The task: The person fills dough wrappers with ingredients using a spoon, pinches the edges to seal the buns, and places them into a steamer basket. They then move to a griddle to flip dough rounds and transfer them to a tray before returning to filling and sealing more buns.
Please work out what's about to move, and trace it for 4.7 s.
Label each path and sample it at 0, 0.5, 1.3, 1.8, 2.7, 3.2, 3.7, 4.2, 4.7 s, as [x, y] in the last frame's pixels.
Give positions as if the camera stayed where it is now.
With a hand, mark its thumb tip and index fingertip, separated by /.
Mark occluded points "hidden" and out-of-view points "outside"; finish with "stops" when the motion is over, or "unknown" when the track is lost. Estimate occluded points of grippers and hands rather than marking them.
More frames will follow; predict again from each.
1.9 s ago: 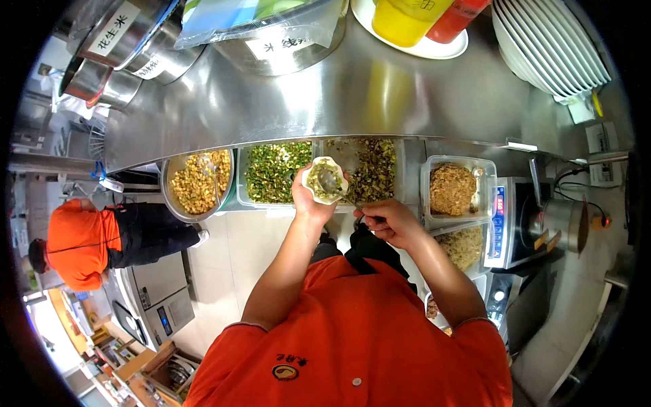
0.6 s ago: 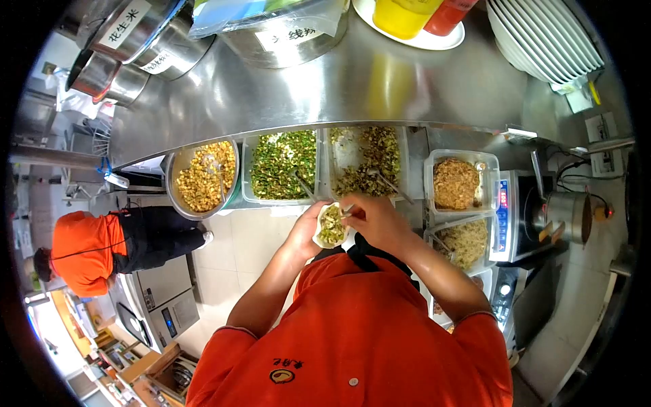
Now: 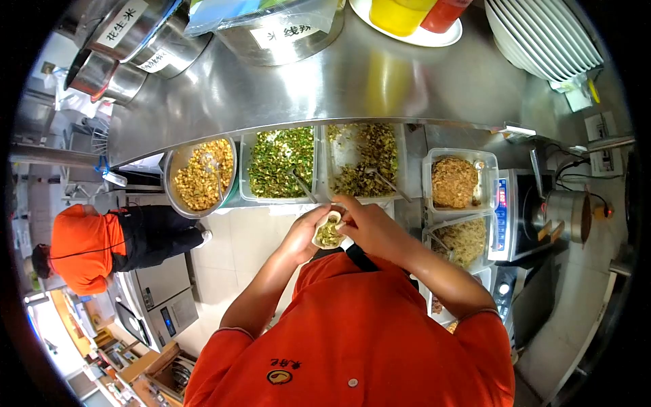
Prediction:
vegetable-filled bun: [329, 231] [323, 233] [316, 226] [316, 226] [316, 221] [313, 231] [313, 234] [340, 203] [358, 181]
left hand: [323, 203]/[338, 206] [319, 206]/[335, 208] [311, 199]/[327, 207] [307, 194]/[326, 205] [313, 214]/[320, 197] [298, 206]/[320, 207] [297, 202]/[322, 213] [325, 168]/[347, 185] [346, 142]/[363, 159]
right hand: [343, 221]/[341, 216] [340, 224]/[340, 216] [334, 220]/[333, 215] [328, 218]/[327, 212] [326, 216]/[327, 213] [326, 227]/[325, 220] [326, 231]/[327, 228] [356, 200]/[358, 197] [374, 177]/[375, 176]

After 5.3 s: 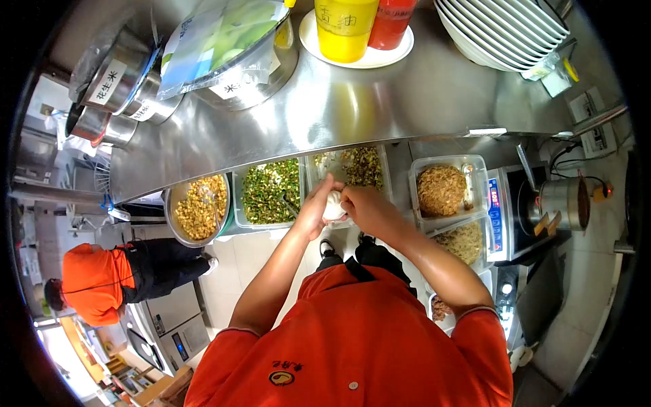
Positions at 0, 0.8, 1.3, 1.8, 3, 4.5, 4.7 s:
vegetable-filled bun: [334, 205] [335, 214] [335, 210] [291, 235] [251, 277] outside outside
left hand: [327, 172]/[343, 184] [334, 183]/[346, 195] [327, 180]/[346, 194] [270, 211]/[292, 217] [227, 258]/[242, 258] outside outside
right hand: [343, 201]/[347, 199] [348, 216]/[344, 206] [356, 173]/[358, 170] [347, 185]/[350, 184] [244, 280]/[238, 278] outside outside

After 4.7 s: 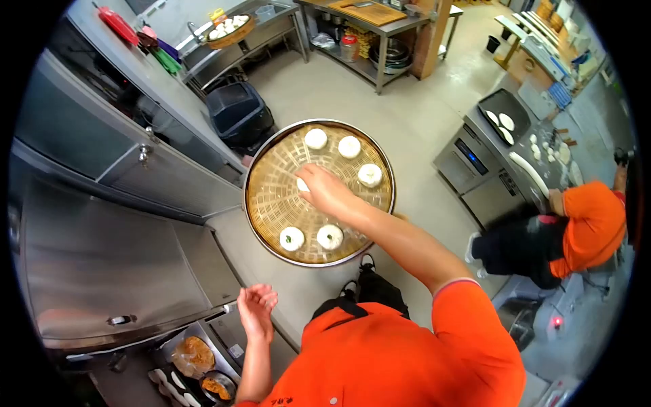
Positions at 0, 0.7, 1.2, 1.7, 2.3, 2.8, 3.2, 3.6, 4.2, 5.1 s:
vegetable-filled bun: [303, 183] [281, 154] stops
empty dark tray: hidden hidden hidden hidden hidden hidden outside outside outside [461, 394]
left hand: [242, 286]/[262, 285] [279, 204]/[274, 197] [292, 160]/[291, 146] [299, 161]/[294, 142] [392, 369]/[398, 366] outside outside outside outside [468, 368]/[457, 373]
right hand: [303, 191]/[299, 172] [371, 151]/[369, 128] [354, 244]/[356, 232] [311, 313]/[320, 293] unknown

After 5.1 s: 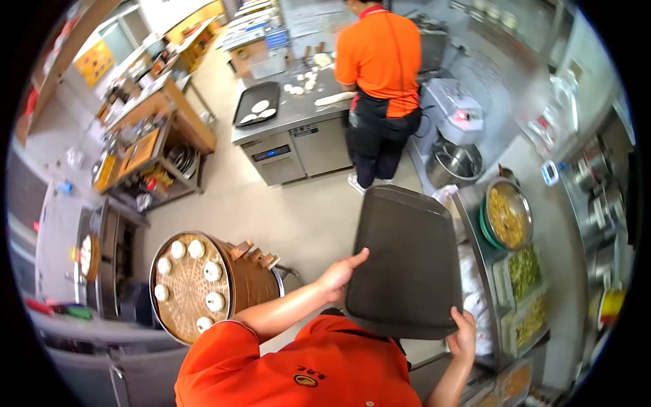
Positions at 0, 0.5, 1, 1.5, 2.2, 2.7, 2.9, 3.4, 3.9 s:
empty dark tray: [405, 263] [266, 164] [210, 141] [207, 110] [252, 82] hidden hidden hidden hidden
left hand: [367, 248]/[379, 260] [249, 197]/[261, 192] [206, 166]/[208, 169] [201, 143]/[202, 148] [229, 132]/[239, 138] [230, 133]/[239, 141] [252, 148]/[252, 154] [339, 171]/[343, 169] [441, 317]/[450, 325]
right hand: [456, 305]/[450, 300] [311, 182]/[309, 184] [269, 124]/[272, 131] [255, 109]/[257, 114] [258, 118]/[262, 127] [291, 148]/[295, 150] [313, 178]/[316, 183] [359, 269]/[355, 270] [394, 331]/[392, 327]

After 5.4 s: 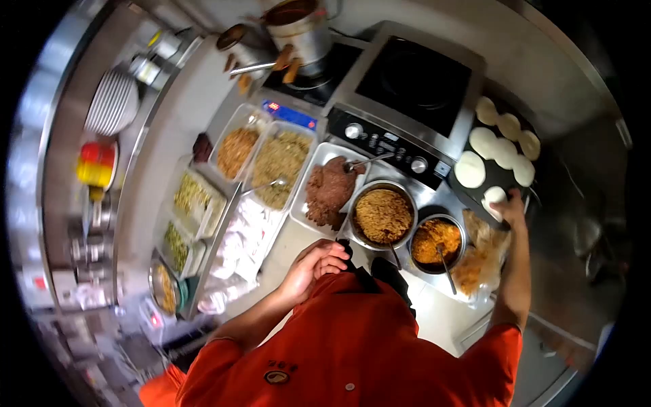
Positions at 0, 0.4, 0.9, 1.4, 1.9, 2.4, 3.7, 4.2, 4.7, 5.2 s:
round dough wrapper: [494, 200] [497, 198] [234, 224] [188, 197] [186, 193] [250, 211] [398, 251] [402, 251] [407, 257] [380, 260]
dark tray with many dough wrappers: [495, 158] [495, 158] [495, 158] [495, 158] [495, 158] [495, 158] [445, 130] [416, 93] stops
left hand: [325, 246]/[339, 246] [334, 254]/[348, 254] [250, 212]/[276, 203] [214, 203]/[221, 196] [200, 188]/[218, 185] [257, 186]/[277, 188] [365, 214]/[388, 224] [369, 215]/[390, 226] [375, 222]/[395, 232] [352, 230]/[375, 236]
right hand: [492, 204]/[512, 187] [500, 191]/[508, 183] [300, 232]/[301, 217] [222, 200]/[227, 201] [204, 215]/[202, 202] [446, 247]/[453, 244] [492, 198]/[479, 201] [491, 235]/[513, 224] [487, 232]/[493, 215] [484, 242]/[508, 217]

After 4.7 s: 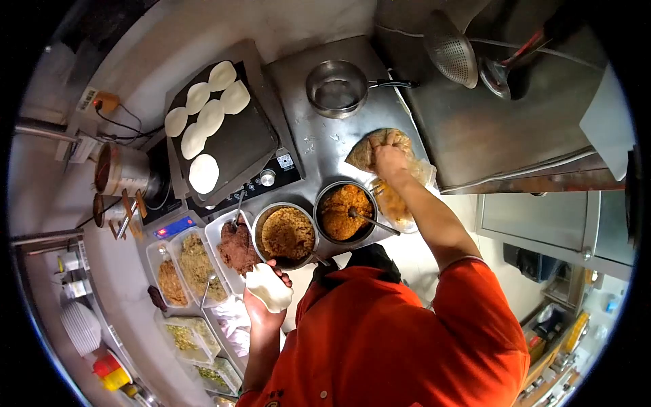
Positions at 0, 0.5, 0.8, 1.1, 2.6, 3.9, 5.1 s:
round dough wrapper: [269, 287] [264, 301] [260, 306] [256, 327] [211, 324] [205, 342] [199, 338]
metal spoon: [206, 290] [206, 290] [206, 290] [206, 290] [216, 288] [239, 267] [239, 267]
left hand: [250, 269]/[271, 260] [245, 286]/[263, 275] [241, 294]/[258, 281] [236, 319]/[246, 305] [202, 317]/[200, 309] [197, 338]/[198, 329] [192, 338]/[192, 327]
right hand: [379, 158]/[370, 140] [381, 170]/[382, 129] [379, 163]/[370, 123] [295, 213]/[279, 203] [201, 301]/[206, 294] [168, 273]/[169, 269] [153, 270]/[155, 263]

